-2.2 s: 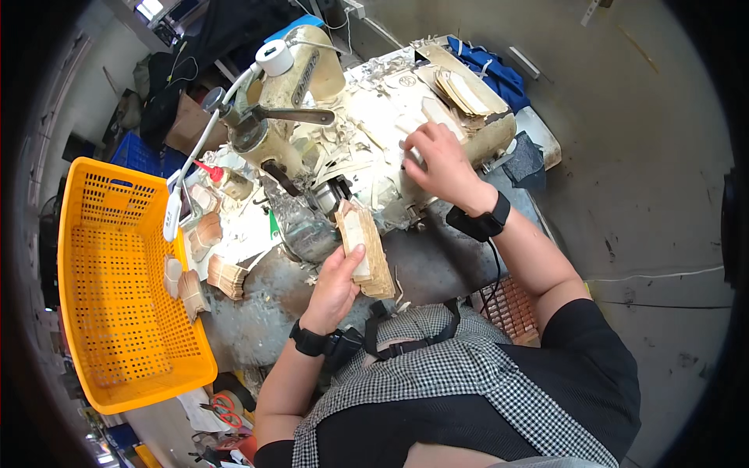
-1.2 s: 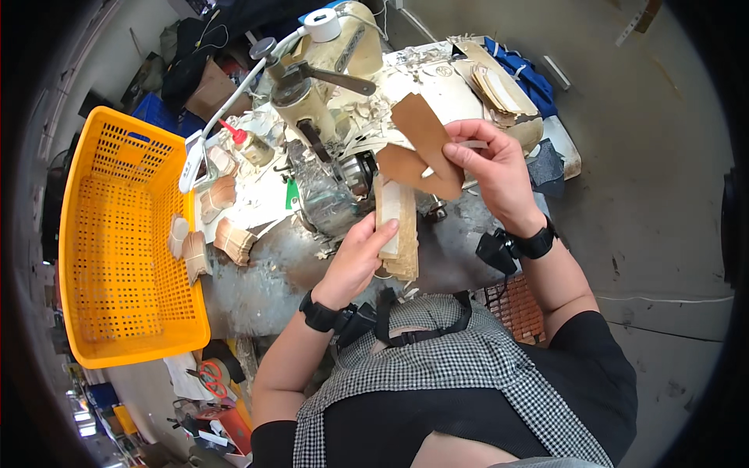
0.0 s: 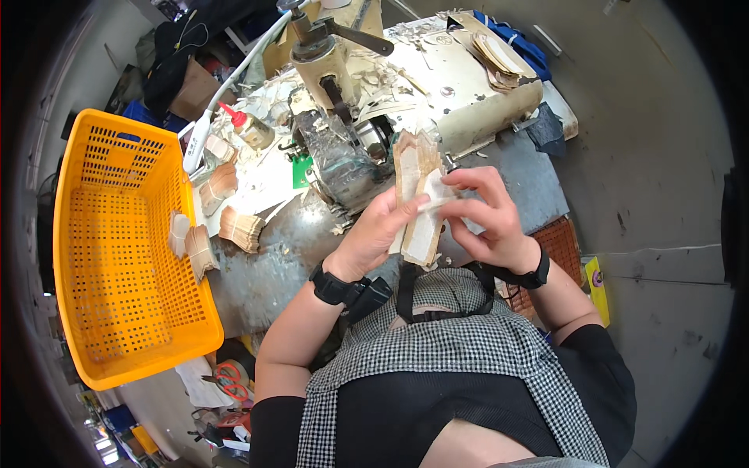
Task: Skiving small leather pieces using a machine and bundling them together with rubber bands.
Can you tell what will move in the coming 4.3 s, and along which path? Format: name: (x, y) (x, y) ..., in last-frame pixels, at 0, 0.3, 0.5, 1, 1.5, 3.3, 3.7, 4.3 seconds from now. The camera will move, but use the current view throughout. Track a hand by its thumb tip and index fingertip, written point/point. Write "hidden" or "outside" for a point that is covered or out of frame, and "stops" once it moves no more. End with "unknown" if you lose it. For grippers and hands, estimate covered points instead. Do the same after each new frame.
thick stack of tan leather pieces: (415, 199) (423, 202) (433, 203) (430, 210) (386, 215) (307, 255) stops
small stack of cream-backed leather pieces: (497, 58) (497, 58) (497, 58) (492, 53) (464, 83) (318, 269) (317, 270) hidden
thin white leather scrap strip: (435, 205) (461, 204) (441, 194) (441, 216) (410, 236) hidden hidden hidden
left hand: (419, 194)/(434, 184) (435, 207)/(439, 190) (439, 219)/(442, 199) (424, 231)/(423, 204) (391, 229)/(384, 207) (311, 282)/(290, 248) (311, 281)/(292, 249) (321, 278)/(294, 239)
right hand: (455, 219)/(452, 204) (449, 206)/(456, 183) (443, 200)/(448, 182) (489, 70)/(498, 48) (484, 106)/(476, 85) (400, 235)/(406, 227) (390, 244)/(392, 241) (300, 272)/(298, 231)

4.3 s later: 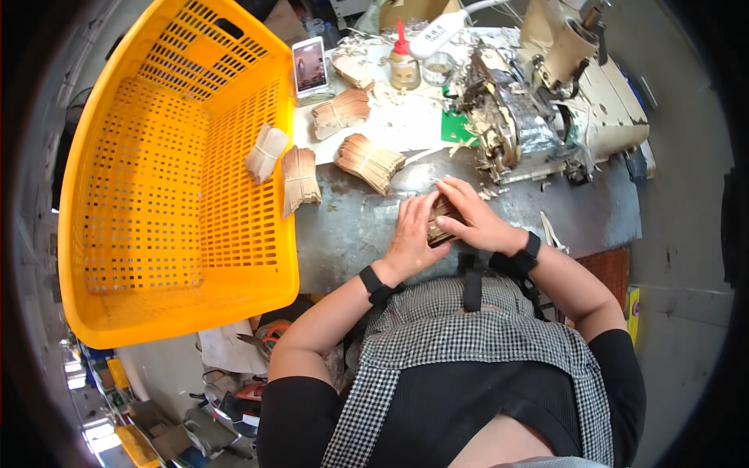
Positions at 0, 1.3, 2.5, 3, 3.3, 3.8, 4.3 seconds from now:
thick stack of tan leather pieces: (441, 219) (453, 209) (460, 202) (477, 214) (486, 204) (469, 175) (542, 167)
rubber band: hidden (476, 230) (498, 210) (489, 212) (478, 214) (468, 184) (534, 184)
left hand: (446, 242)/(436, 192) (444, 226)/(443, 188) (454, 210)/(459, 193) (468, 222)/(479, 210) (482, 216)/(477, 178) (464, 180)/(473, 185) (477, 227)/(495, 209)
right hand: (439, 229)/(441, 185) (474, 261)/(476, 245) (506, 201)/(496, 199) (543, 172)/(505, 166) (514, 277)/(502, 217) (507, 234)/(509, 188) (501, 201)/(515, 155)

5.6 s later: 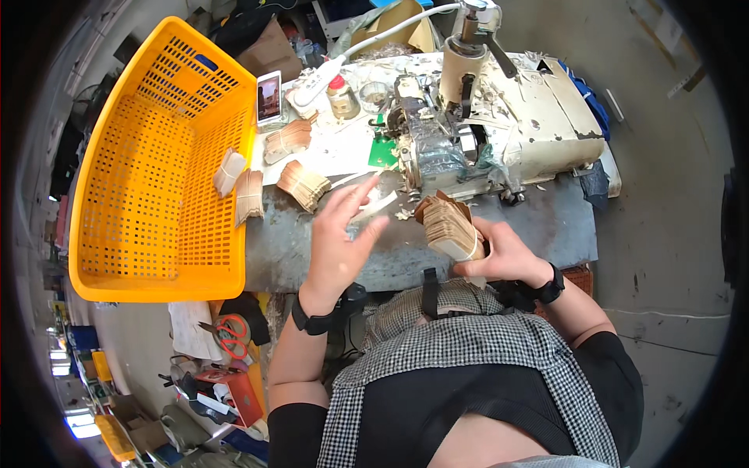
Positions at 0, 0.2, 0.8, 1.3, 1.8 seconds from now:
thick stack of tan leather pieces: (452, 232) (448, 226) (351, 261) (324, 305) (332, 312)
rubber band: (470, 247) (469, 242) (362, 262) (334, 306) (339, 311)
left hand: (387, 221)/(375, 187) (439, 258)/(414, 198) (353, 266)/(338, 242) (323, 307)/(303, 288) (330, 312)/(314, 293)
right hand: (458, 271)/(459, 239) (457, 269)/(453, 237) (472, 131)/(467, 85) (469, 72)/(473, 55) (519, 168)/(520, 156)

